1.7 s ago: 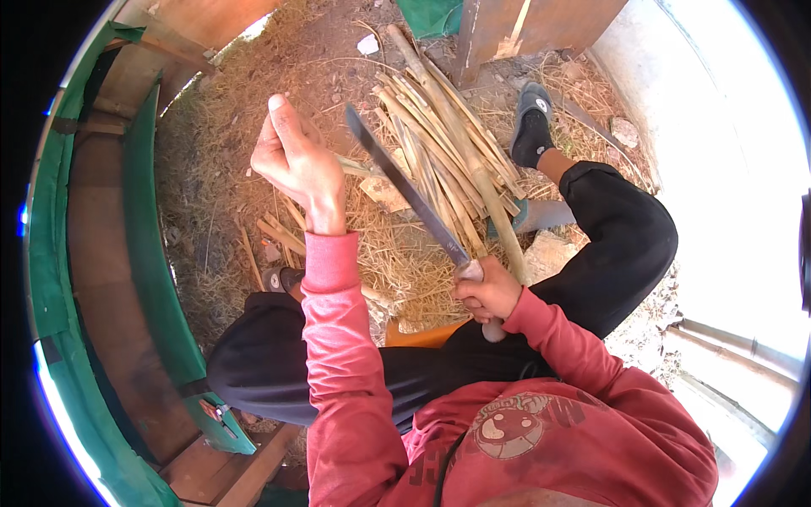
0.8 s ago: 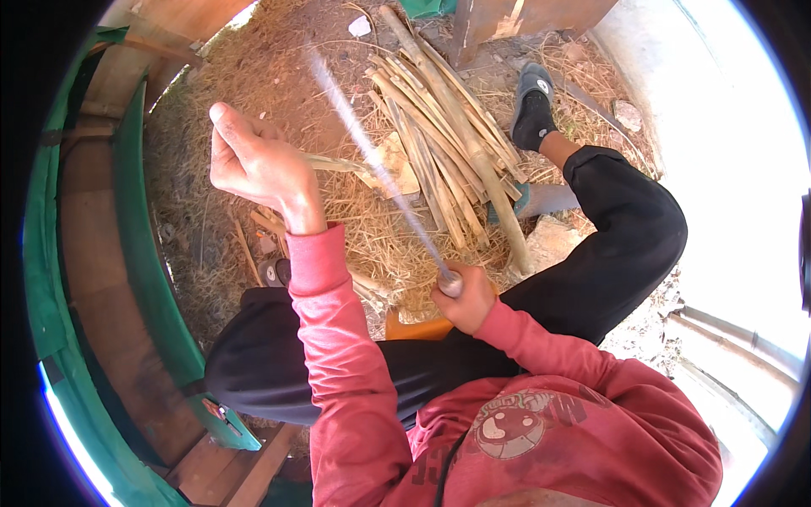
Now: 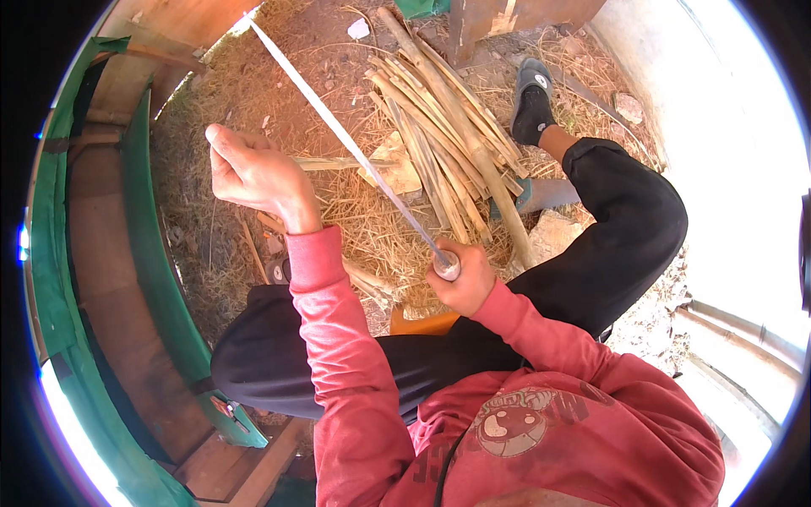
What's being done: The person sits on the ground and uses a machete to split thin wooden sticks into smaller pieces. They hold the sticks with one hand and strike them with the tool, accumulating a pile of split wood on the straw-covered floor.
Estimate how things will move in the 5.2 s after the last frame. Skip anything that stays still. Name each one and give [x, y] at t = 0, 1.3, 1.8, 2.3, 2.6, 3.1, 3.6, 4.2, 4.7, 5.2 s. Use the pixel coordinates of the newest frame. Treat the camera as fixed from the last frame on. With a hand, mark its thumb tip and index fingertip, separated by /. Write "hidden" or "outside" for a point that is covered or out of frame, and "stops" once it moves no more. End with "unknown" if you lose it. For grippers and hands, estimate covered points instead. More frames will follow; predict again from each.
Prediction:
machete: [361, 158] [381, 196] [394, 188] [412, 177] [355, 169] [359, 146] [360, 143] [398, 214] [377, 207] [395, 218]
greenish split bamboo strip: [310, 164] [310, 163] [311, 166] [327, 166] [314, 167] [305, 162] [309, 161] [306, 165] [302, 167] [321, 188]
left hand: [212, 132]/[253, 158] [223, 126]/[247, 172] [235, 147]/[254, 185] [266, 177]/[257, 207] [262, 179]/[246, 202] [207, 150]/[255, 183] [227, 131]/[262, 178] [225, 134]/[254, 180] [218, 136]/[252, 181] [266, 142]/[290, 185]
right hand: [431, 274]/[434, 265] [427, 271]/[435, 266] [435, 270]/[446, 268] [460, 256]/[468, 252] [436, 271]/[446, 262] [436, 268]/[442, 259] [422, 276]/[435, 274] [428, 284]/[438, 288] [425, 291]/[434, 289] [438, 285]/[452, 291]

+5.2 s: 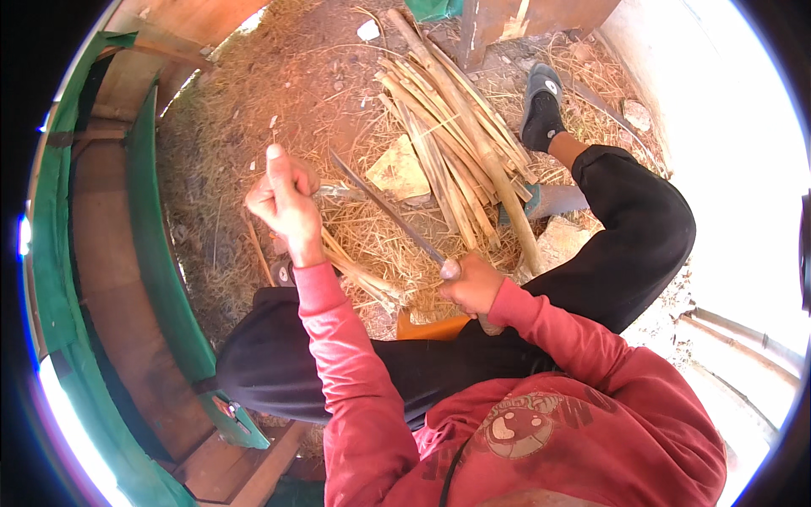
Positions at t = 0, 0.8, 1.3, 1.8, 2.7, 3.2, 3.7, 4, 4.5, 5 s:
machete: [402, 222] [404, 163] [376, 155] [360, 142] [378, 127] [346, 130] [403, 162] [381, 149] [404, 164] [394, 163]
greenish split bamboo strip: [327, 191] [310, 155] [310, 155] [312, 152] [328, 146] [317, 132] [314, 126] [304, 133] [287, 150] [265, 146]
left hand: [270, 143]/[295, 187] [242, 136]/[273, 144] [248, 144]/[267, 148] [254, 137]/[274, 142] [275, 144]/[295, 145] [257, 115]/[272, 133] [243, 108]/[262, 114] [225, 118]/[242, 124] [197, 155]/[206, 163] [161, 151]/[169, 164]
right hand: [444, 290]/[459, 296] [448, 268]/[461, 263] [447, 261]/[462, 255] [440, 256]/[453, 249] [434, 234]/[444, 232] [413, 221]/[421, 212] [439, 220]/[450, 219] [418, 206]/[430, 202] [437, 190]/[450, 200] [432, 215]/[441, 212]

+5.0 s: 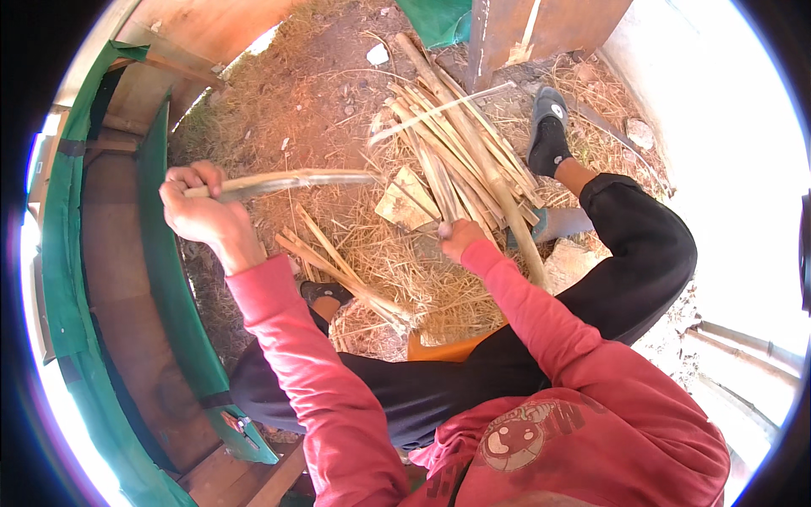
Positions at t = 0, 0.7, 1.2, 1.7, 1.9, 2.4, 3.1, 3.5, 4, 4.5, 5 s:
machete: [405, 193] [394, 189] [437, 229] [430, 199] [427, 223] [426, 233] [444, 229] [411, 174] [436, 209] [439, 228] [445, 230]
greenish split bamboo strip: [285, 180] [310, 199] [309, 201] [307, 216] [322, 213] [327, 215] [340, 207] [343, 200] [352, 194] [344, 193] [328, 217]
left hand: [183, 180]/[192, 193] [230, 194]/[244, 207] [226, 201]/[237, 215] [188, 207]/[229, 223] [212, 201]/[257, 223] [233, 204]/[273, 223] [256, 186]/[295, 208] [261, 176]/[296, 196] [270, 153]/[303, 171] [258, 148]/[290, 170] [233, 195]/[259, 221]
right hand: [443, 244]/[451, 241] [440, 253]/[448, 240] [456, 262]/[460, 266] [449, 260]/[459, 259] [451, 271]/[461, 270] [455, 276]/[465, 271] [466, 271]/[476, 266] [450, 252]/[455, 241] [455, 258]/[460, 262] [462, 265]/[470, 267] [464, 272]/[474, 269]

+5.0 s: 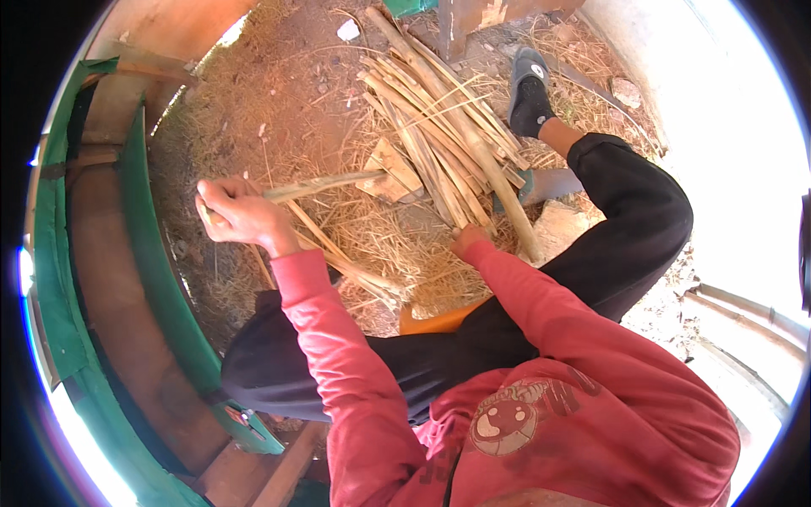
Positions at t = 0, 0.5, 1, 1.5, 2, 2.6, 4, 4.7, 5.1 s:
machete: [428, 196] [397, 156] [393, 138] [389, 174] [412, 182] [383, 174] [426, 200] [404, 172] [409, 200]
greenish split bamboo strip: [298, 189] [298, 181] [277, 195] [291, 181] [288, 182] [296, 178] [294, 171] [293, 162] [289, 174]
left hand: [201, 178]/[229, 202] [207, 190]/[231, 208] [206, 191]/[231, 211] [223, 170]/[242, 192] [224, 157]/[245, 181] [234, 168]/[250, 195] [229, 151]/[234, 182] [218, 155]/[226, 182] [210, 164]/[236, 168]
right hand: [450, 238]/[461, 235] [445, 220]/[450, 212] [429, 214]/[434, 210] [427, 225]/[437, 216] [440, 225]/[448, 218] [429, 228]/[437, 219] [450, 237]/[455, 227] [428, 222]/[438, 214] [437, 242]/[436, 230]

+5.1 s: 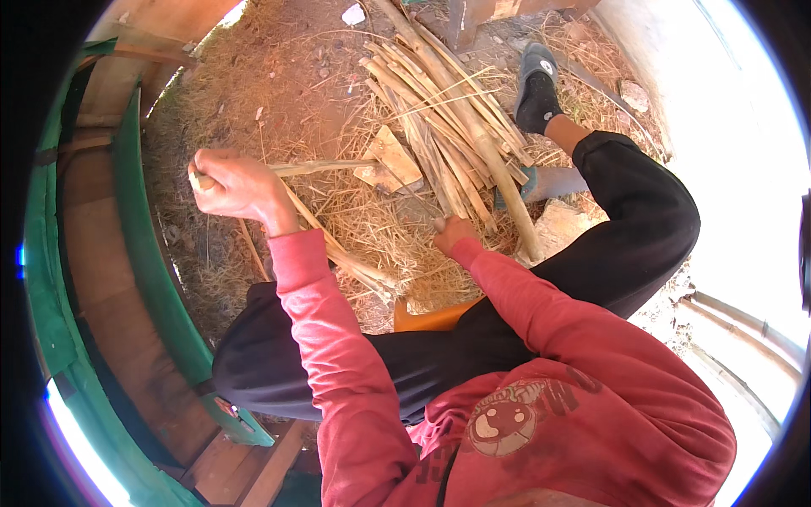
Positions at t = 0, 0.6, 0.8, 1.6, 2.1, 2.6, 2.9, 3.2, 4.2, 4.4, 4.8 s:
machete: [409, 193] [403, 180] [387, 145] [384, 169] [418, 140] [480, 78] [485, 82] [471, 88] [333, 116] [386, 101] [421, 144]
greenish split bamboo strip: [289, 169] [278, 185] [274, 183] [250, 202] [310, 262] [347, 254] stops
pale split bamboo strip: hidden hidden hidden hidden hidden [426, 154] [423, 159] [370, 174] [350, 190] [321, 205] [324, 177]
left hand: [202, 152]/[230, 156] [184, 178]/[207, 198] [182, 179]/[198, 190] [173, 184]/[185, 189] [226, 173]/[226, 177] [455, 186]/[438, 181] [445, 200]/[428, 195] [379, 173]/[345, 144] [342, 188]/[324, 177] [236, 204]/[254, 203] [255, 178]/[278, 185]
right hand: [436, 237]/[436, 224] [431, 226]/[443, 218] [419, 214]/[428, 202] [427, 227]/[435, 222] [440, 200]/[450, 198] [474, 160]/[477, 165] [474, 161]/[478, 165] [456, 161]/[463, 165] [366, 209]/[375, 194] [395, 188]/[401, 183] [439, 205]/[445, 205]

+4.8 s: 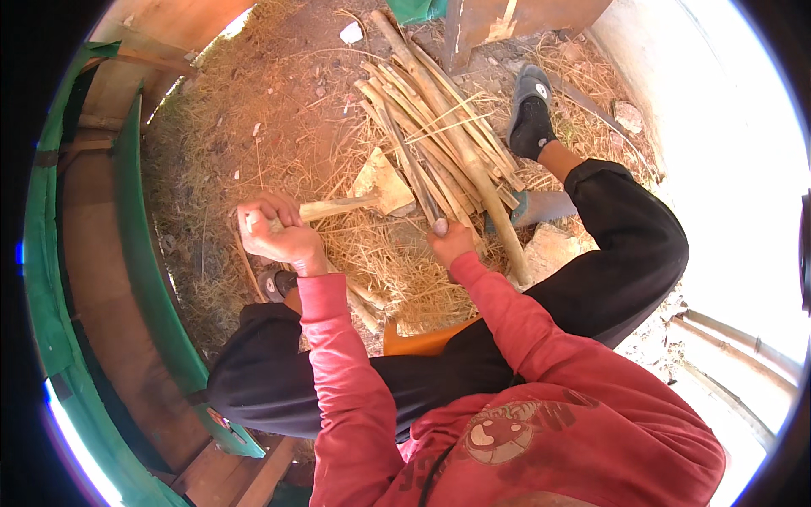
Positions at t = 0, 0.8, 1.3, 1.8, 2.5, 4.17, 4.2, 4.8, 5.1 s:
machete: [414, 171] [420, 203] [482, 119] [514, 109] [440, 107] [356, 149] [370, 155] [414, 205] [385, 152]
pale split bamboo strip: [317, 209] [308, 210] [348, 224] [383, 199] [289, 185] [308, 190] [313, 185] [314, 186] [306, 193]
left hand: [250, 208]/[273, 215] [226, 243]/[247, 243] [228, 321]/[241, 315] [272, 255]/[262, 256] [187, 184]/[223, 190] [245, 181]/[267, 187] [246, 179]/[269, 183] [248, 178]/[272, 183] [236, 191]/[264, 198]
right hand: [431, 233]/[437, 232] [439, 251]/[450, 245] [434, 173]/[438, 172] [442, 166]/[447, 166] [420, 188]/[430, 205] [413, 238]/[420, 234] [415, 237]/[421, 232] [432, 244]/[442, 246] [413, 230]/[421, 234]

